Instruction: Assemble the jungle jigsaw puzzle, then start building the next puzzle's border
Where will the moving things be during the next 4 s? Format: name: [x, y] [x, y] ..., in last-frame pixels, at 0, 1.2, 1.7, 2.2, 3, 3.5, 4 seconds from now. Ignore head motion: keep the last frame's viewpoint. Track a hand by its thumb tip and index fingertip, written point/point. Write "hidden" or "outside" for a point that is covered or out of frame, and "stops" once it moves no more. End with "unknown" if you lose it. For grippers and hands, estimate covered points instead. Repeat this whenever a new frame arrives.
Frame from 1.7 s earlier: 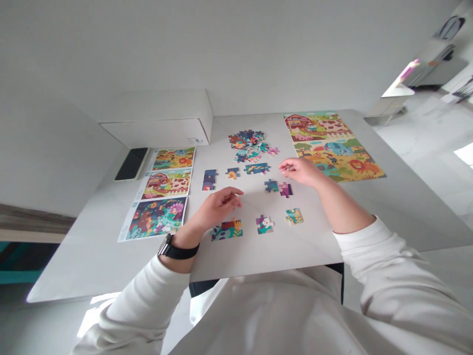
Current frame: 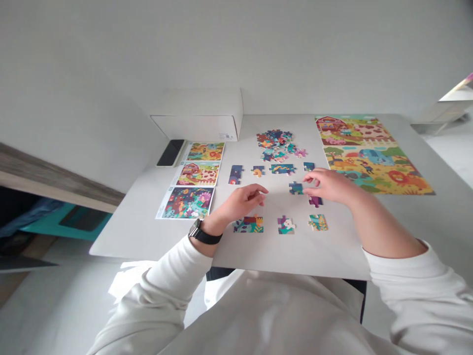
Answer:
teal and navy edge puzzle piece: [296, 188] [296, 183] [295, 182] [329, 163] [310, 177] [310, 176] [310, 183]
left hand: [265, 196]/[267, 195] [265, 200]/[270, 202] [268, 201]/[268, 212] [270, 204]/[264, 211] stops
right hand: [304, 192]/[303, 185] [297, 182]/[303, 178] [296, 180]/[302, 178] [328, 158]/[333, 159] [313, 173]/[315, 171] [309, 183]/[312, 176] [314, 184]/[313, 181]

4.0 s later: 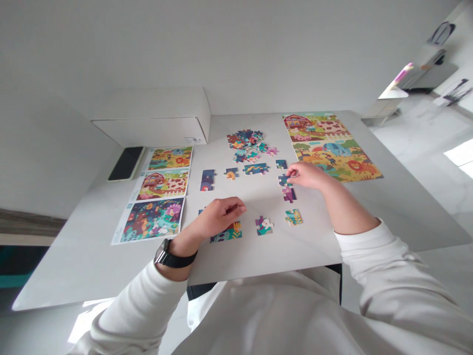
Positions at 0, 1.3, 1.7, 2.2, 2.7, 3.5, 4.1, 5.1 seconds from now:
light blue leaf-patterned corner puzzle piece: hidden hidden hidden hidden hidden [246, 142] [259, 149] [256, 184]
left hand: [246, 209]/[243, 215] [245, 208]/[243, 215] [244, 208]/[242, 214] [236, 198]/[218, 212] [237, 202]/[222, 213] [234, 198]/[238, 200] [229, 183]/[227, 177] [256, 188]/[248, 193]
right hand: [288, 181]/[287, 178] [284, 170]/[280, 168] [288, 158]/[285, 154] [272, 146]/[269, 142] [252, 140]/[251, 137] [247, 150]/[242, 141] [262, 158]/[258, 143] [260, 187]/[261, 181]

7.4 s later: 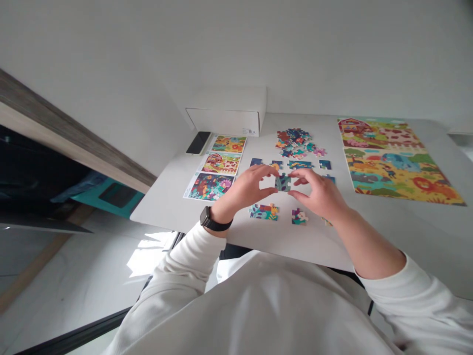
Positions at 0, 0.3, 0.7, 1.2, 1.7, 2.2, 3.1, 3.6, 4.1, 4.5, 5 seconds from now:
light blue leaf-patterned corner puzzle piece: [283, 182] [249, 198] [248, 209] [250, 209] stops
left hand: [277, 191]/[280, 178] [245, 205]/[248, 194] [239, 214]/[244, 209] [241, 214]/[247, 210] [243, 212]/[249, 208] [245, 213]/[250, 209] [245, 213]/[250, 210] [244, 214]/[253, 205] stops
right hand: [290, 192]/[290, 176] [266, 206]/[261, 193] [267, 215]/[261, 211] stops

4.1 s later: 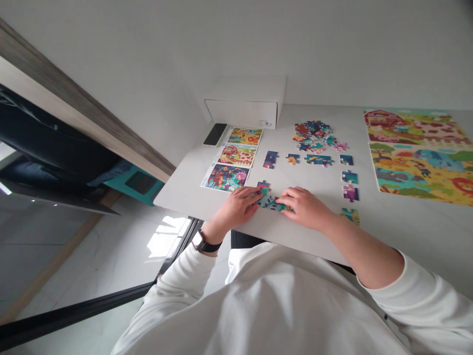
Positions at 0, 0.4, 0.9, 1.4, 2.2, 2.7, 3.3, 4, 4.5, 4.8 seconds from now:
light blue leaf-patterned corner puzzle piece: [268, 202] [269, 202] [266, 202] [259, 200] stops
navy puzzle piece with orange-red figure: hidden hidden hidden hidden hidden hidden [319, 134] [290, 178] [282, 163] [269, 157]
left hand: [255, 204]/[266, 197] [255, 204]/[266, 197] [258, 203]/[265, 196] [277, 159]/[278, 160] [280, 150]/[279, 153] [276, 147]/[272, 156] [269, 142]/[269, 146] [290, 175]/[286, 177] [279, 162]/[274, 163] [267, 155]/[260, 156]
right hand: [283, 210]/[275, 204] [283, 210]/[275, 204] [282, 211]/[275, 205] [311, 180]/[304, 175] [344, 152]/[341, 149] [318, 136]/[320, 130] [314, 140]/[309, 129] [302, 181]/[288, 167] [305, 181]/[296, 168] [306, 181]/[298, 171]

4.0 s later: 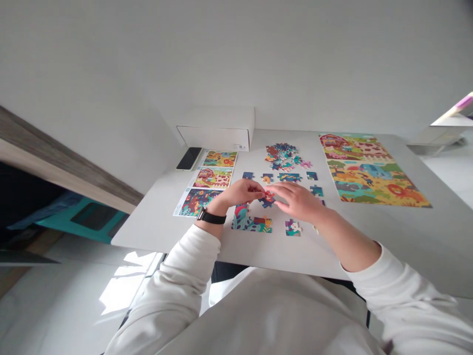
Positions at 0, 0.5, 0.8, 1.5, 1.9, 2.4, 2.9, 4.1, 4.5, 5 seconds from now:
navy puzzle piece with orange-red figure: [267, 198] [257, 185] [245, 180] [239, 181] [242, 190] [243, 193] stops
left hand: [266, 195]/[263, 197] [255, 184]/[250, 184] [243, 178]/[236, 179] [238, 182]/[233, 183] [241, 191]/[237, 189] [241, 197]/[237, 192] [240, 200]/[237, 196] [238, 202]/[240, 195] [243, 204]/[244, 195] [243, 229]/[250, 222]
right hand: [277, 200]/[263, 188] [281, 199]/[271, 188] [281, 199]/[273, 191] [281, 200]/[273, 192] [276, 201]/[269, 195] [251, 202]/[245, 189] [250, 201]/[244, 192] [248, 204]/[245, 204] [254, 203]/[247, 198] [267, 189]/[262, 185]

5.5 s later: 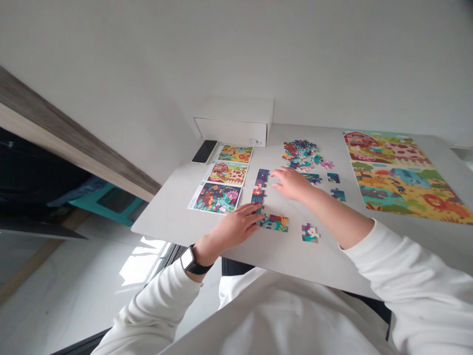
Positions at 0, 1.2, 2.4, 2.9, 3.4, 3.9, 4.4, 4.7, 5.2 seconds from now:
yellow and green corner puzzle piece: [340, 236] [340, 236] [340, 236] [340, 236] [340, 236] [340, 236] [341, 231] [340, 223] [337, 226]
left hand: [258, 225]/[266, 219] [259, 224]/[266, 220] [259, 221]/[266, 216] [258, 221]/[266, 216] [259, 220]/[265, 217] [273, 226]/[279, 215] [306, 237]/[311, 231] [307, 228]/[311, 220] [284, 194]/[286, 180]
right hand: [274, 185]/[269, 178] [264, 188]/[254, 191] [265, 188]/[259, 189] [264, 189]/[258, 189] [272, 184]/[266, 181] [346, 234]/[336, 227] [339, 234]/[331, 230] [339, 227]/[332, 222] [309, 195]/[304, 186]

